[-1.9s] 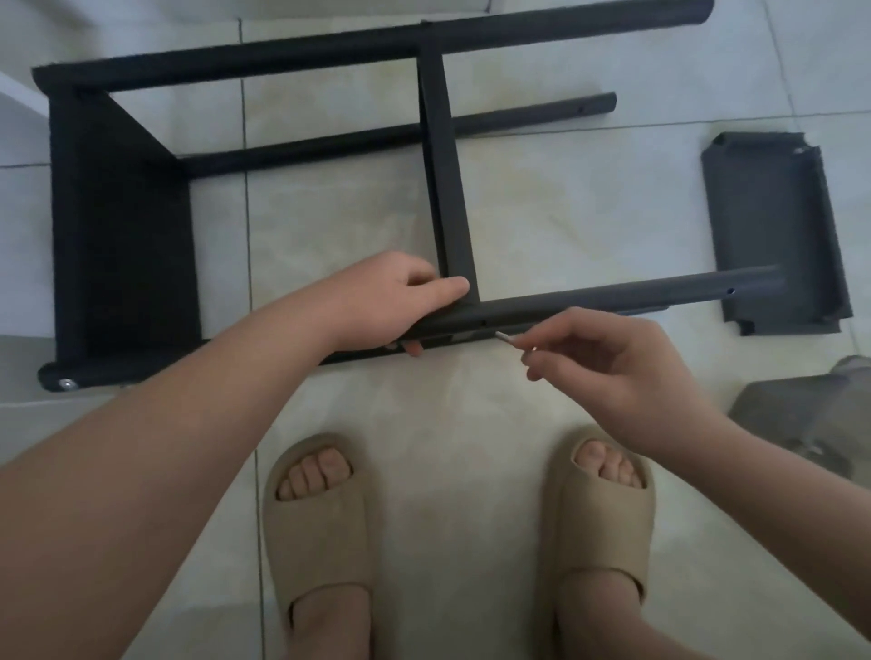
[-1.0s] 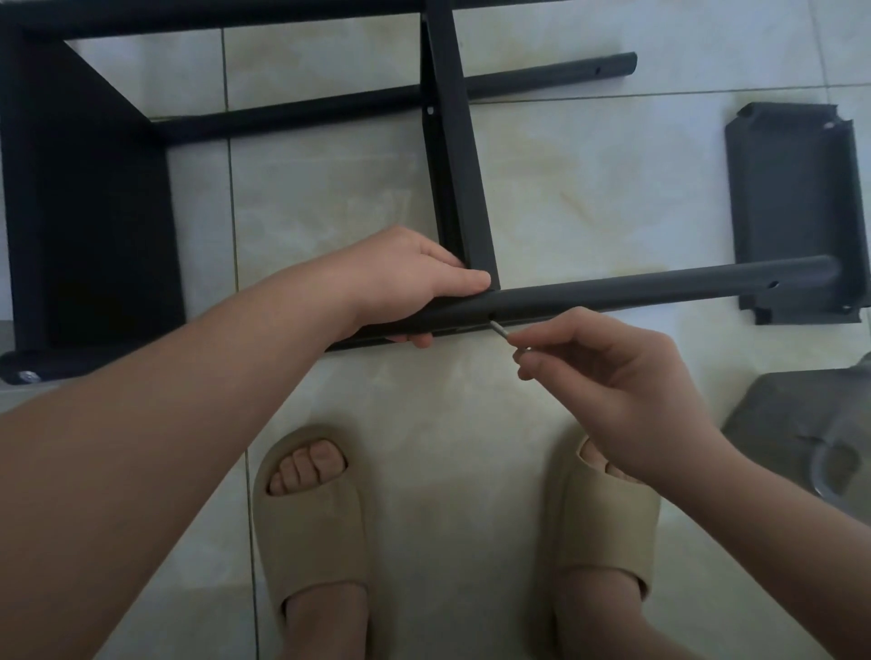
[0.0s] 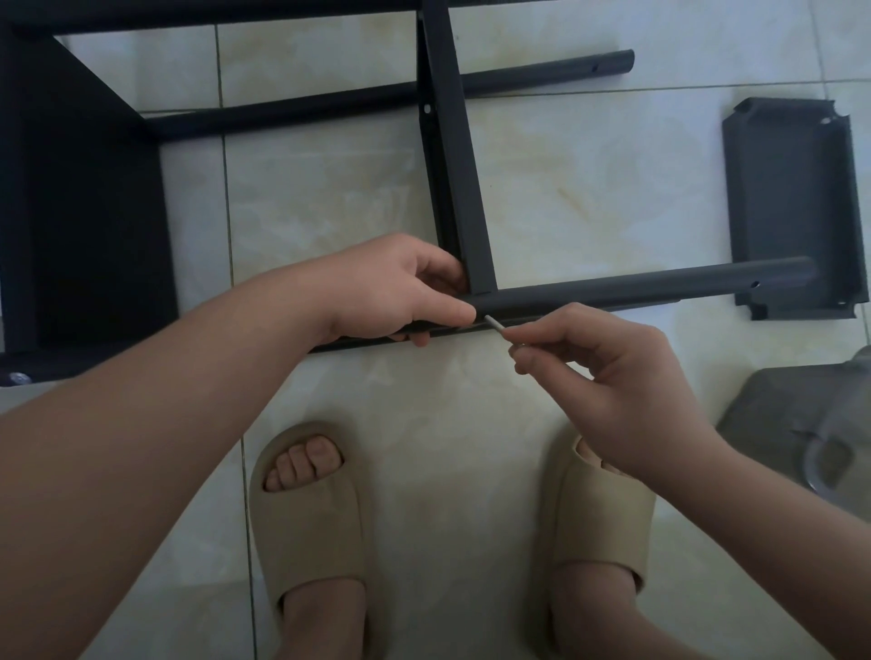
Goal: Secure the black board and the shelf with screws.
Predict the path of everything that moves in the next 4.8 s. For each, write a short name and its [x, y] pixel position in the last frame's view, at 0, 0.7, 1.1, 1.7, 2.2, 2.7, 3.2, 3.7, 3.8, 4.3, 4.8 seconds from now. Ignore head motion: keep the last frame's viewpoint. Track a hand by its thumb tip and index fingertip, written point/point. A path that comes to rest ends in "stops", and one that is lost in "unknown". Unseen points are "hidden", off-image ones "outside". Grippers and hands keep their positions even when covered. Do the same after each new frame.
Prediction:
black metal shelf frame: [455, 152] [456, 158] [456, 158] [449, 158] [451, 181] stops
translucent plastic container: [806, 429] [806, 429] [806, 429] [806, 429] [806, 429] [806, 429] [812, 460] [825, 463] [828, 463] [848, 469] [849, 478]
left hand: [472, 311]/[481, 301] [488, 279]/[468, 314] [487, 279]/[469, 312] [486, 252]/[456, 257] [803, 397]/[789, 354] [824, 447]/[776, 389] [813, 438]/[805, 398] [807, 438]/[795, 400] [806, 437]/[794, 398] [805, 437]/[793, 399] [825, 409]/[780, 404]
right hand: [521, 356]/[504, 338] [499, 340]/[490, 334] [491, 334]/[501, 338] [522, 359]/[531, 329] [826, 450]/[850, 364] [825, 449]/[823, 407] [791, 409]/[769, 382] [786, 421]/[787, 421] [798, 432]/[792, 430] [793, 431]/[786, 417] [848, 430]/[850, 434]

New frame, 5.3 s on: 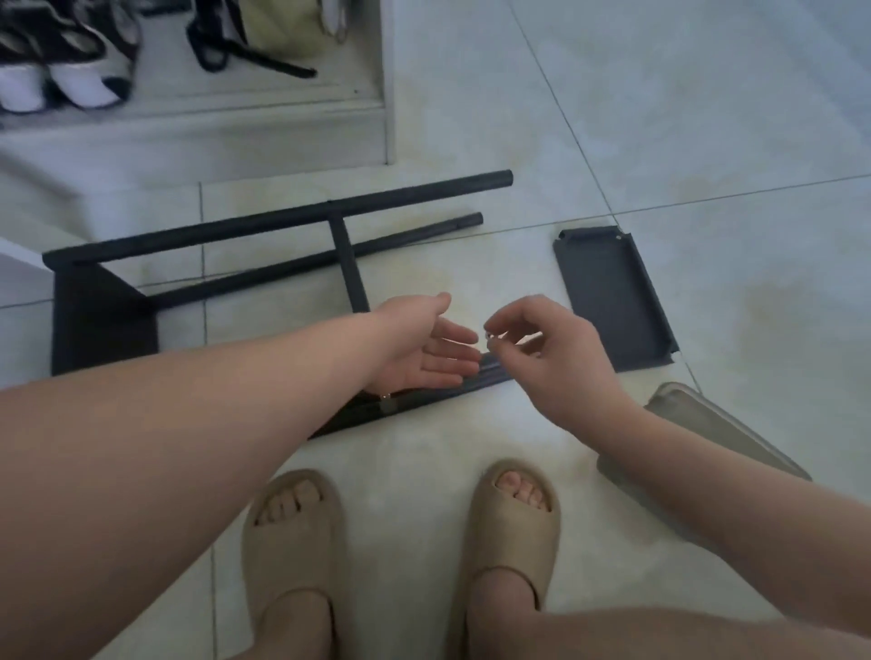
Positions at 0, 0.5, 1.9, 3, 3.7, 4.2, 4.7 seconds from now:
black metal shelf frame: [354, 286] [354, 286] [354, 307] stops
left hand: [445, 297]/[473, 347] [315, 360]/[343, 345] [359, 398]/[362, 392] [364, 395]/[372, 397] [361, 398]/[365, 396] [359, 400]/[369, 398] [362, 399]/[374, 395]
right hand: [496, 343]/[490, 335] [389, 370]/[377, 334] [355, 412]/[346, 335] stops

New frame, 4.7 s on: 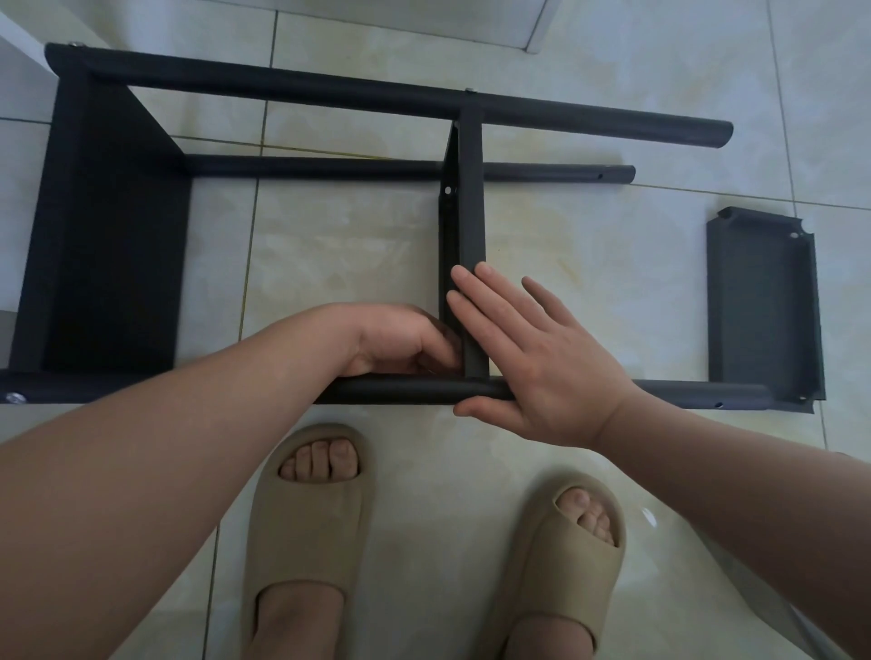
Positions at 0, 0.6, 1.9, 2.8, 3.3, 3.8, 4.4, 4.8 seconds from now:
right hand: [453, 395]/[460, 289] [453, 396]/[460, 290] [453, 395]/[460, 289] [452, 394]/[461, 289] [453, 395]/[463, 289] [451, 392]/[471, 279] [452, 391]/[476, 276] [451, 391]/[476, 274]

